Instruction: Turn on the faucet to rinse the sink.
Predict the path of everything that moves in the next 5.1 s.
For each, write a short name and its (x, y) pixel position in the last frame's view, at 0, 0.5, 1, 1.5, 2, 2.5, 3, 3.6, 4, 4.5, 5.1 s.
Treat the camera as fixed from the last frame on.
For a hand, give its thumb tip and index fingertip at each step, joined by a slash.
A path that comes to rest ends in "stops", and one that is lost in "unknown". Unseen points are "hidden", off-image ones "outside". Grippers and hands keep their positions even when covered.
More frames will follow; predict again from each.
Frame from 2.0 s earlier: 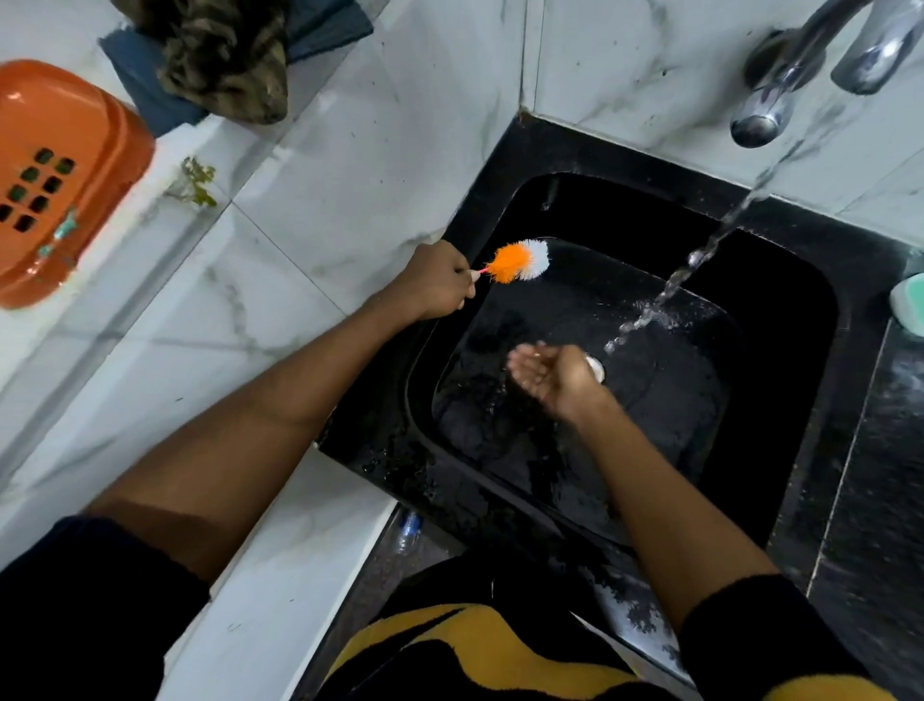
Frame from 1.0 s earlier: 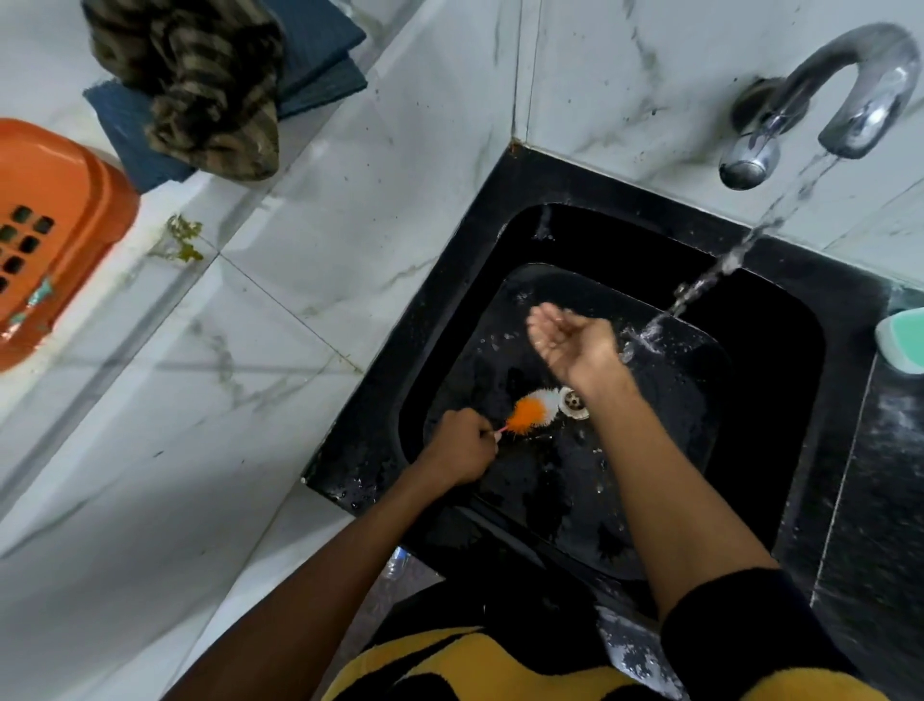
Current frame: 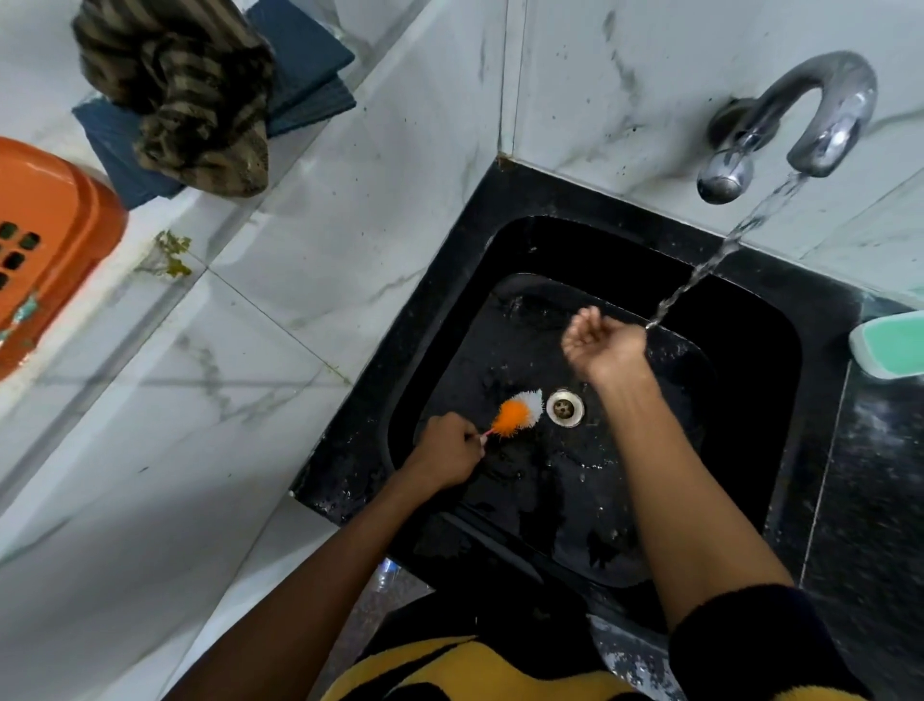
orange and white bottle brush: (504, 422) (499, 415) (495, 373) (500, 369) (493, 364) (496, 359) (507, 345) (519, 336) (519, 335) (518, 331) (485, 352)
left hand: (481, 438)/(466, 461) (474, 431)/(463, 457) (476, 395)/(480, 419) (480, 391)/(484, 414) (471, 390)/(479, 410) (475, 386)/(482, 405) (488, 369)/(495, 388) (503, 362)/(507, 379) (503, 360)/(508, 378) (502, 357)/(505, 375) (472, 380)/(478, 399)
right hand: (596, 326)/(589, 309) (575, 260)/(551, 258) (630, 356)/(631, 341) (613, 221)/(595, 202) (637, 328)/(648, 316) (686, 313)/(678, 292) (748, 291)/(737, 259) (637, 336)/(640, 324) (788, 272)/(791, 242) (629, 331)/(629, 318) (675, 253)/(652, 239)

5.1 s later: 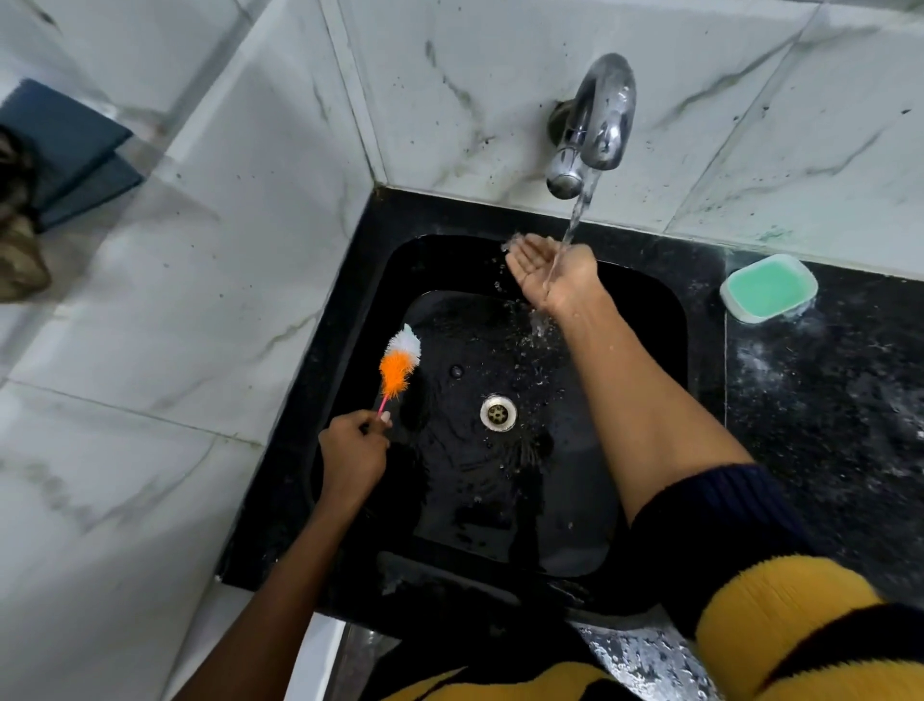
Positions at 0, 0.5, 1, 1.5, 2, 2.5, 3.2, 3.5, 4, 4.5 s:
right hand: (548, 249)/(523, 241) (528, 309)/(533, 307) (662, 356)/(656, 342) (526, 312)/(530, 307) (611, 371)/(593, 364) (539, 289)/(509, 284) (511, 350)/(508, 353) (514, 476)/(505, 492) (494, 350)/(492, 349) (530, 373)/(515, 369)

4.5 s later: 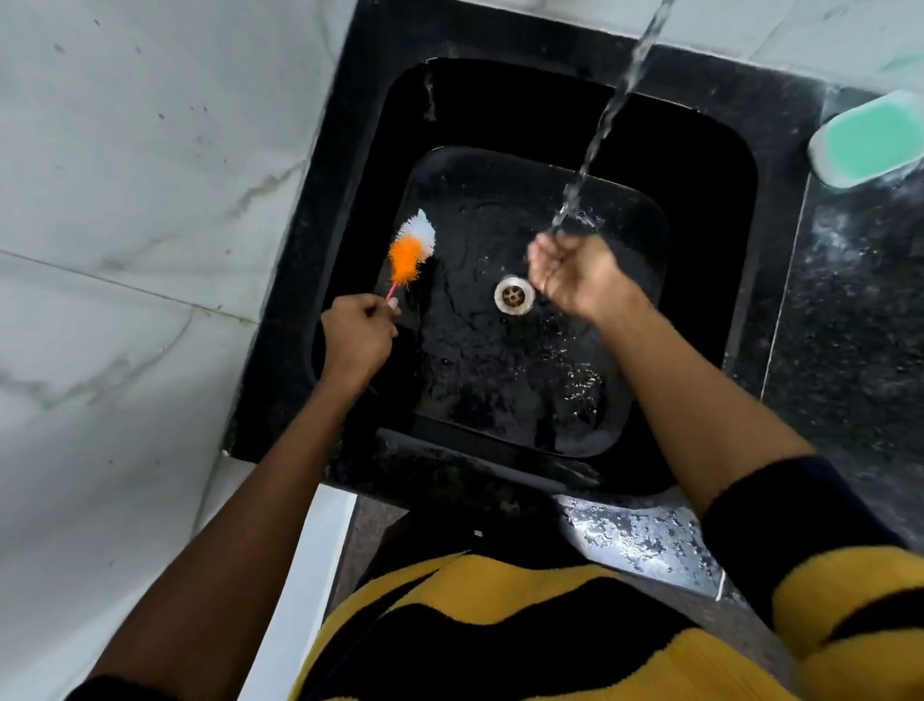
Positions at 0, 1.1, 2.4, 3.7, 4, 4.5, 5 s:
orange and white bottle brush: (403, 267) (407, 264) (449, 273) (431, 291) stops
left hand: (391, 297)/(402, 316) (388, 287)/(392, 308) (427, 294)/(430, 317) (410, 316)/(415, 335) stops
right hand: (557, 248)/(541, 241) (551, 204)/(555, 193) (541, 374)/(534, 386) (533, 184)/(534, 179) (585, 277)/(585, 280) (569, 220)/(541, 230) (700, 231)/(706, 206)

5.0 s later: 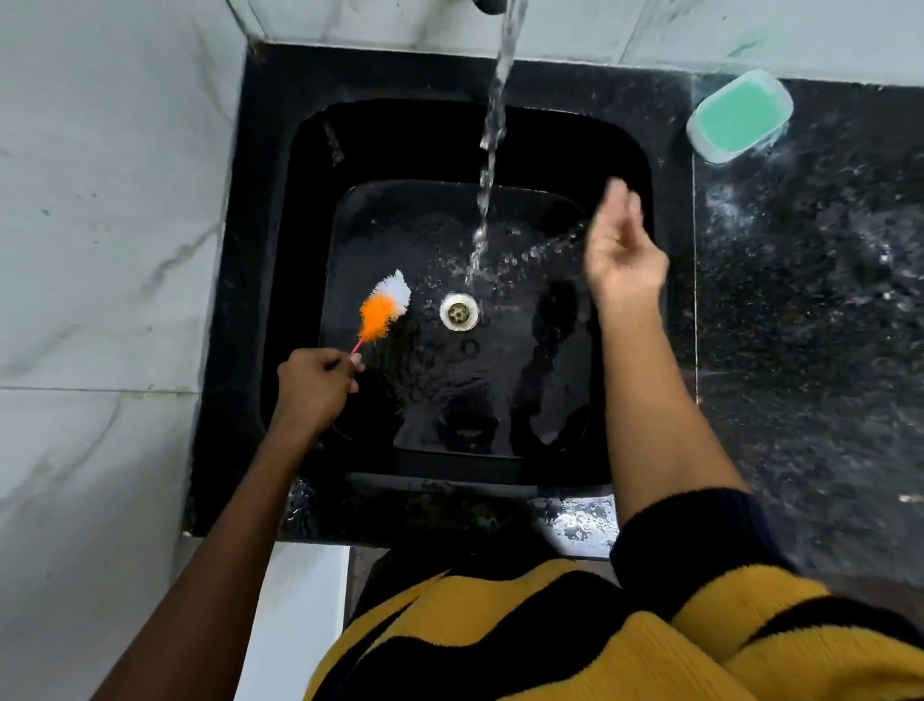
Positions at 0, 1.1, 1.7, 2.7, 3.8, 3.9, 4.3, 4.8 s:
orange and white bottle brush: (371, 324) (363, 327) (316, 342) (323, 333) (326, 330) (332, 327) (360, 319) (364, 308)
chrome faucet knob: (491, 4) (491, 4) (491, 4) (491, 4) (491, 4) (491, 4) outside outside
left hand: (356, 352)/(366, 369) (348, 354)/(359, 374) (305, 373)/(320, 391) (309, 364)/(325, 382) (314, 362)/(330, 379) (319, 360)/(334, 377) (349, 350)/(362, 368) (352, 340)/(366, 364)
right hand: (608, 223)/(607, 199) (569, 248)/(557, 236) (491, 209)/(489, 191) (458, 244)/(483, 239) (477, 223)/(462, 225) (497, 168)/(482, 173) (448, 7)/(467, 13) outside

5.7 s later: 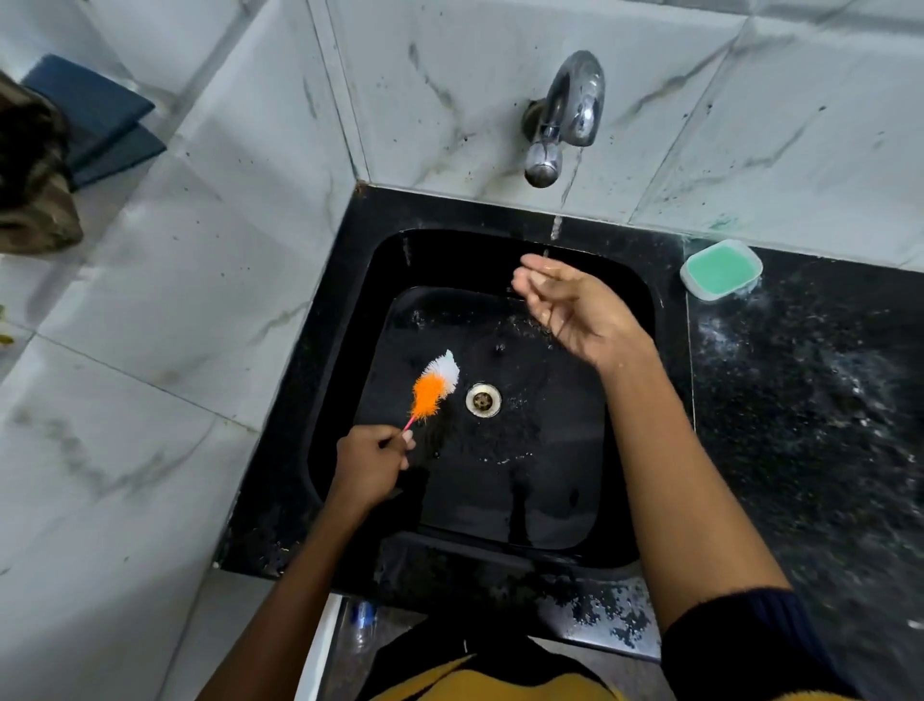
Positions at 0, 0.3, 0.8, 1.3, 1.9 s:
orange and white bottle brush: (423, 403) (426, 405) (435, 411) (500, 425) (629, 436)
left hand: (405, 432)/(414, 452) (407, 432)/(417, 453) (416, 434)/(426, 455) (471, 469)/(484, 488) (590, 501)/(592, 500)
right hand: (535, 286)/(526, 264) (545, 427)/(537, 423) (526, 452)/(542, 446) (489, 444)/(479, 457) (620, 448)/(623, 466)

